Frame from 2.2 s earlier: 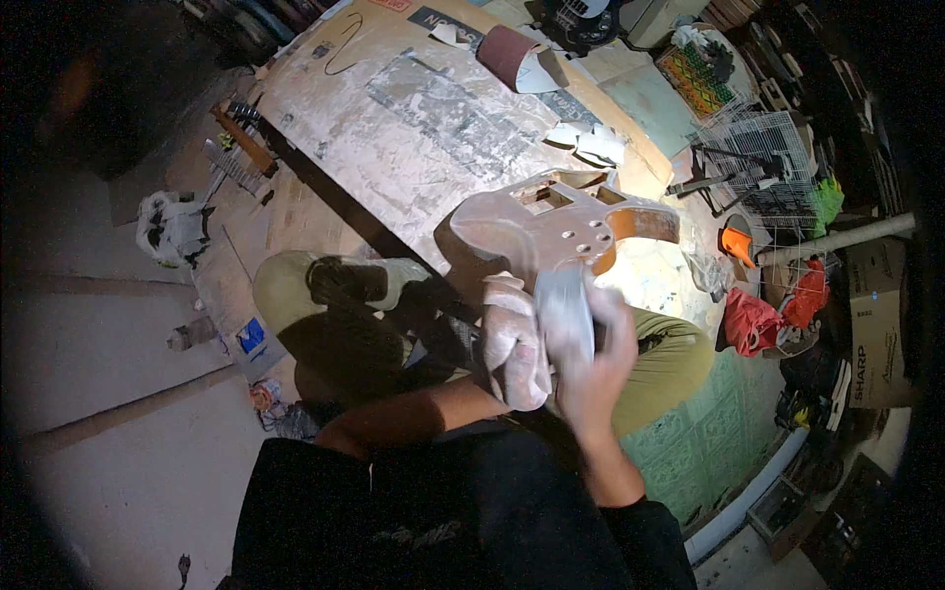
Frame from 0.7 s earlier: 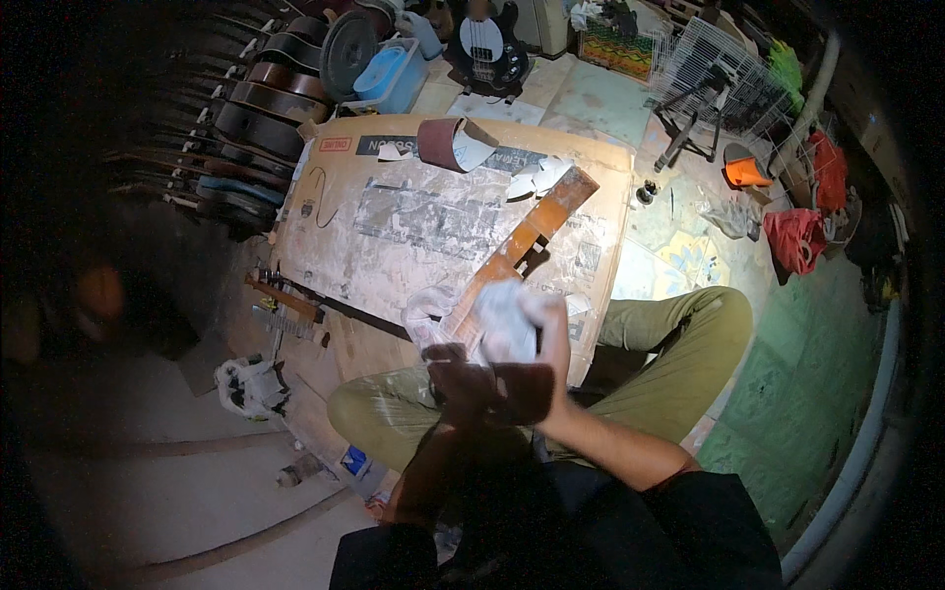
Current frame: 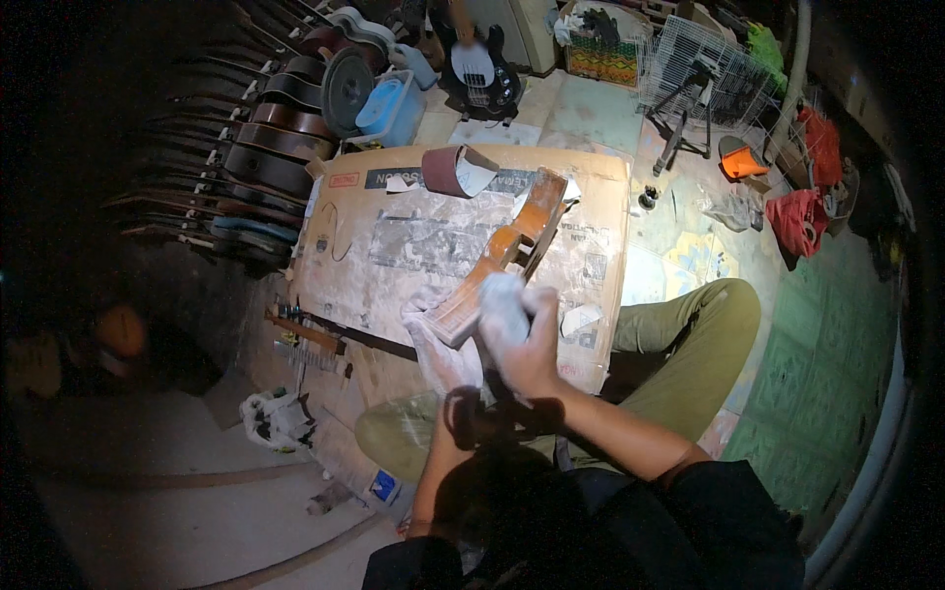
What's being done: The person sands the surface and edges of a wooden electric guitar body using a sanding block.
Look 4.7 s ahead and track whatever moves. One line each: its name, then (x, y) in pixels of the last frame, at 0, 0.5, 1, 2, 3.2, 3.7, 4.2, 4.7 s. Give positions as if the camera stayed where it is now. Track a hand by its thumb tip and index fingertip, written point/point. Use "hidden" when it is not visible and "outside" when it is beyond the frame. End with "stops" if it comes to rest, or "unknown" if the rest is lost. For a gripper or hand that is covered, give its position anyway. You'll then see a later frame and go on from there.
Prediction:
wooden electric guitar body: (505, 257) (504, 260) (520, 271) (524, 281) (525, 301) (514, 307) (520, 304) (526, 299)
thick grey-blue sanding block: (503, 308) (489, 333) (481, 349) (508, 363) (578, 340) (552, 380) (568, 379) (563, 358)
left hand: (487, 417)/(479, 394) (469, 331)/(455, 309) (500, 336)/(481, 314) (520, 360)/(500, 333) (537, 399)/(506, 359) (555, 409)/(525, 370) (568, 404)/(541, 360) (559, 411)/(539, 362)
right hand: (483, 329)/(513, 298) (464, 355)/(495, 327) (489, 387)/(476, 340) (501, 388)/(507, 336) (576, 357)/(574, 317) (550, 400)/(535, 359) (558, 397)/(572, 360) (561, 364)/(559, 322)

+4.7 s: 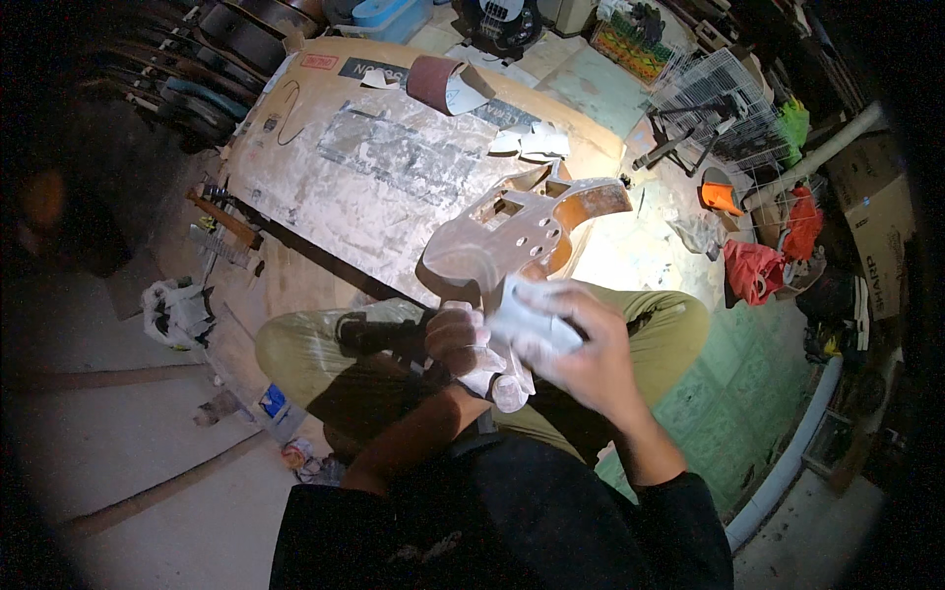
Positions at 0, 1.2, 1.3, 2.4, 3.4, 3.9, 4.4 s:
wooden electric guitar body: (512, 239) (533, 242) (529, 242) (506, 186) (442, 159) (447, 164) (451, 172)
thick grey-blue sanding block: (534, 317) (547, 303) (544, 305) (444, 271) (502, 277) (504, 271) (498, 278)
left hand: (515, 375)/(503, 313) (498, 373)/(505, 308) (498, 372)/(504, 307) (328, 223)/(388, 184) (293, 137)/(304, 132) (360, 143)/(295, 127) (334, 137)/(316, 126)
right hand: (529, 323)/(542, 277) (519, 343)/(545, 310) (517, 348)/(543, 314) (434, 277)/(473, 249) (511, 263)/(503, 265) stops

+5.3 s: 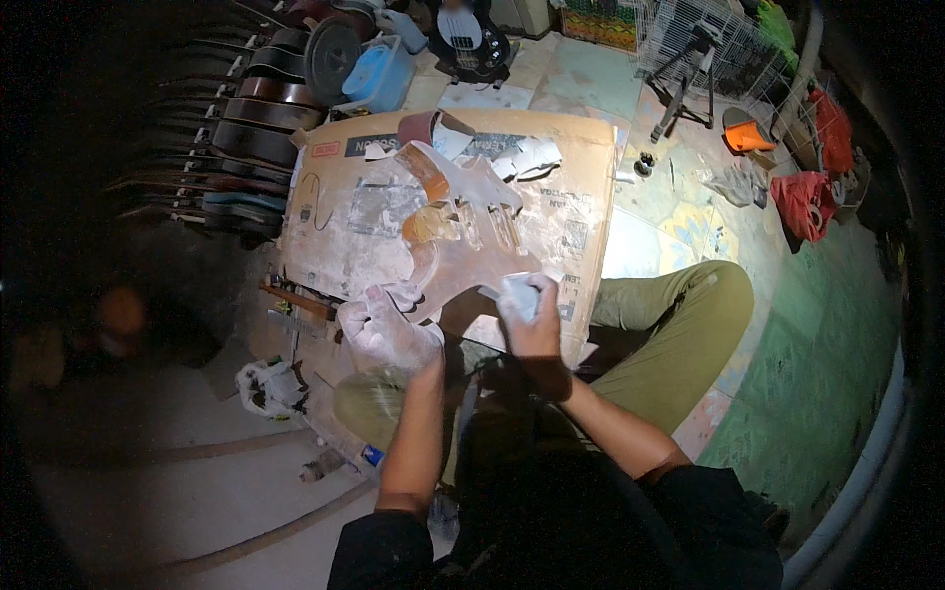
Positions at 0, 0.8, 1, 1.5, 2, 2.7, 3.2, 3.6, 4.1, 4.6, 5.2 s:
wooden electric guitar body: (461, 236) (470, 228) (461, 235) (453, 235) (461, 220) (475, 249) (505, 249) (490, 254) (479, 266) (467, 266) (472, 259)
thick grey-blue sanding block: (518, 298) (542, 291) (513, 297) (564, 294) (560, 286) (537, 290) (552, 288) stops
thin flat sanding pad: hidden hidden hidden hidden hidden hidden (473, 339) (465, 348) (476, 377) (477, 372) (480, 328)
left hand: (365, 286)/(377, 304) (383, 284)/(388, 302) (386, 284)/(389, 304) (337, 280)/(344, 284) (378, 252)/(365, 235) (421, 337)/(388, 316) (484, 379)/(475, 339) (473, 373)/(470, 334) (468, 373)/(469, 337) (465, 367)/(469, 331) (461, 343)/(467, 309)
right hand: (511, 299)/(534, 280) (520, 290)/(540, 281) (514, 298)/(537, 286) (565, 275)/(560, 275) (564, 277)/(567, 276) (531, 311)/(528, 295) (483, 378)/(476, 349) (497, 371)/(490, 346) (496, 357)/(480, 340) (512, 358)/(487, 339) (518, 332)/(495, 312)

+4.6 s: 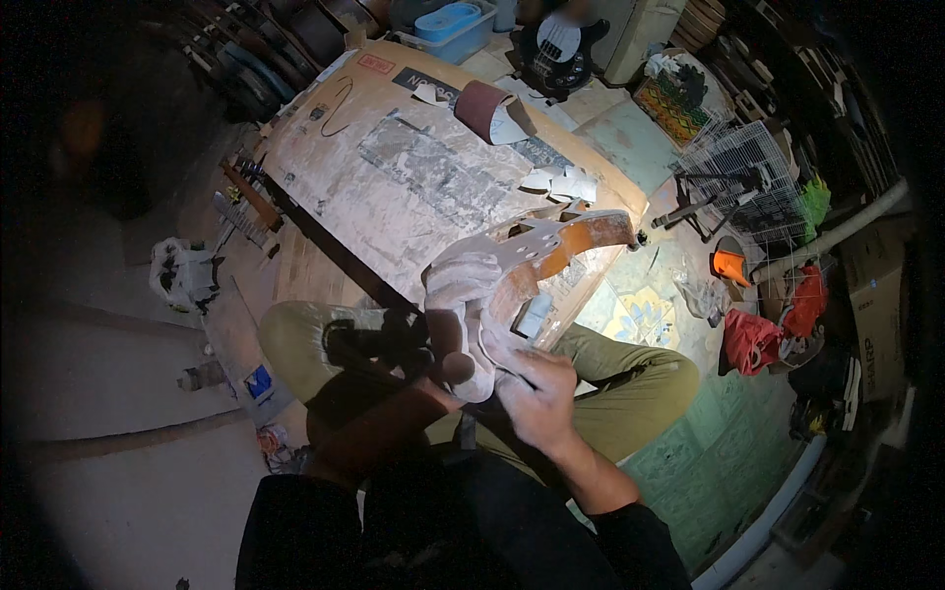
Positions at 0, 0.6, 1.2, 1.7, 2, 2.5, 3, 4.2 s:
wooden electric guitar body: (520, 258) (528, 254) (524, 251) (528, 251) (518, 248) (522, 247) (521, 246) (534, 240)
thin flat sanding pad: (511, 369) (523, 328) (525, 327) (531, 314) (520, 336) (529, 328) (524, 316) (524, 346)
left hand: (477, 355)/(482, 318) (483, 329)/(489, 297) (484, 321)/(491, 291) (484, 314)/(492, 286) (481, 312)/(489, 283) (486, 302)/(496, 278) (485, 299)/(495, 275) (479, 311)/(493, 256)
right hand: (508, 362)/(492, 334) (519, 339)/(507, 311) (515, 345)/(502, 312) (518, 334)/(505, 297) (518, 345)/(501, 308) (523, 344)/(506, 317) (522, 343)/(505, 314) (522, 340)/(511, 306)

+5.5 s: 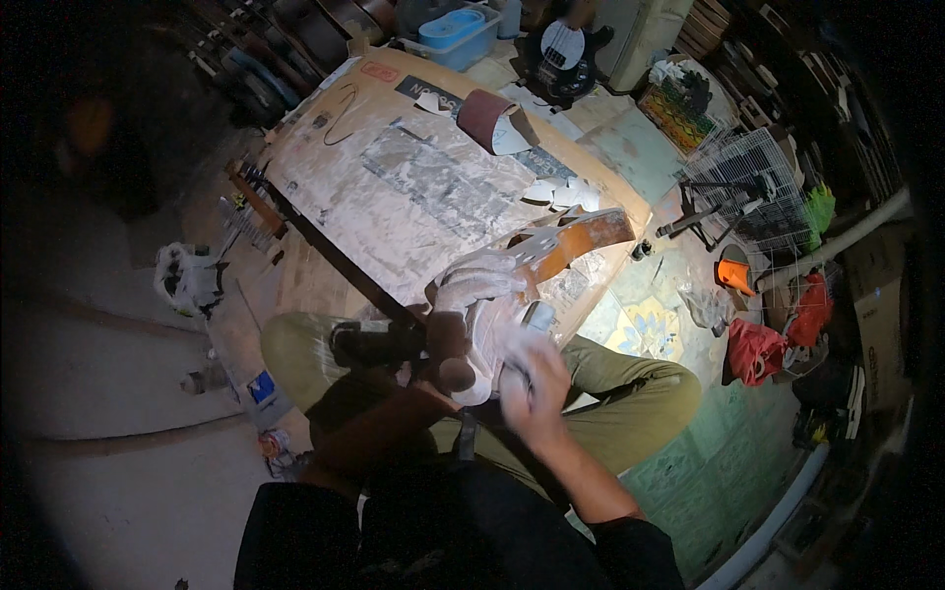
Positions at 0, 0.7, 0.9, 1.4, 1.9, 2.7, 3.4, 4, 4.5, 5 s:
wooden electric guitar body: (529, 260) (535, 257) (540, 258) (536, 259) (530, 258) (540, 266) hidden hidden (545, 262) (483, 197)
thin flat sanding pad: (520, 369) (503, 395) (523, 356) (518, 343) (513, 364) (520, 369) (511, 396) (519, 333) (524, 300) (550, 319)
left hand: (484, 340)/(505, 298) (473, 352)/(507, 292) (471, 359)/(510, 290) (462, 370)/(508, 280) (448, 343)/(492, 249) (449, 351)/(479, 245) unknown
right hand: (518, 363)/(506, 332) (510, 385)/(499, 352) (514, 370)/(502, 337) (514, 360)/(506, 332) (514, 375)/(495, 336) (516, 377)/(504, 337) (509, 386)/(494, 351) (519, 346)/(508, 307) (521, 325)/(517, 294) (547, 333)/(549, 309)

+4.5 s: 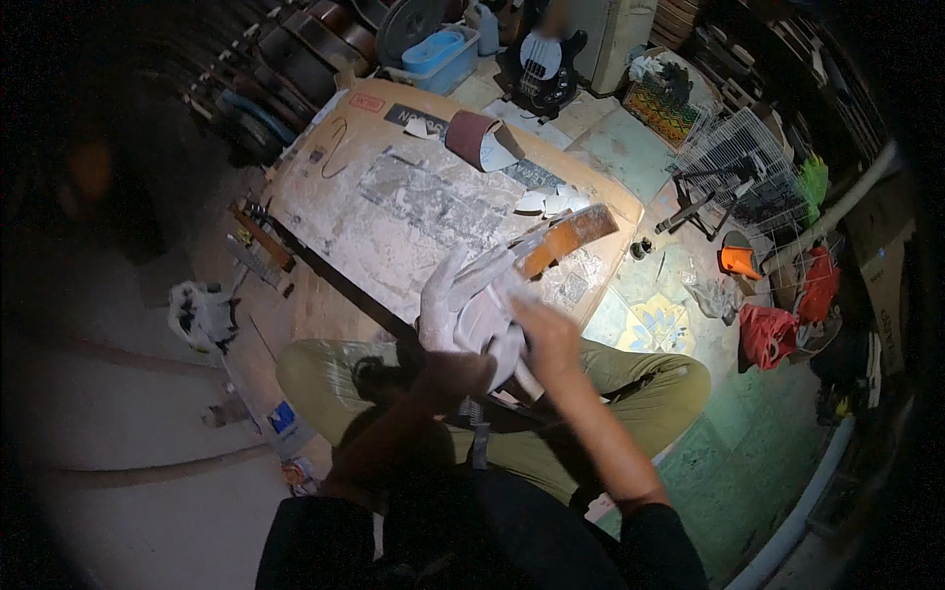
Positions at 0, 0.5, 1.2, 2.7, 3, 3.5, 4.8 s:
wooden electric guitar body: (520, 265) (466, 214) (488, 231) (489, 238) (496, 238) (503, 252) (490, 284)
thin flat sanding pad: (515, 307) (549, 324) (511, 309) (480, 289) (461, 295) (550, 324) (446, 343)
left hand: (500, 319)/(460, 250) (375, 170)/(323, 153) (346, 220)/(392, 227) (371, 289)/(395, 270) (393, 280)/(366, 244) (375, 252)/(391, 271) (396, 326)/(411, 321)
right hand: (515, 331)/(507, 302) (548, 338)/(547, 315) (506, 319)/(506, 280) (465, 335)/(469, 278) (480, 324)/(469, 284) (541, 343)/(534, 297) (454, 403)/(437, 377)

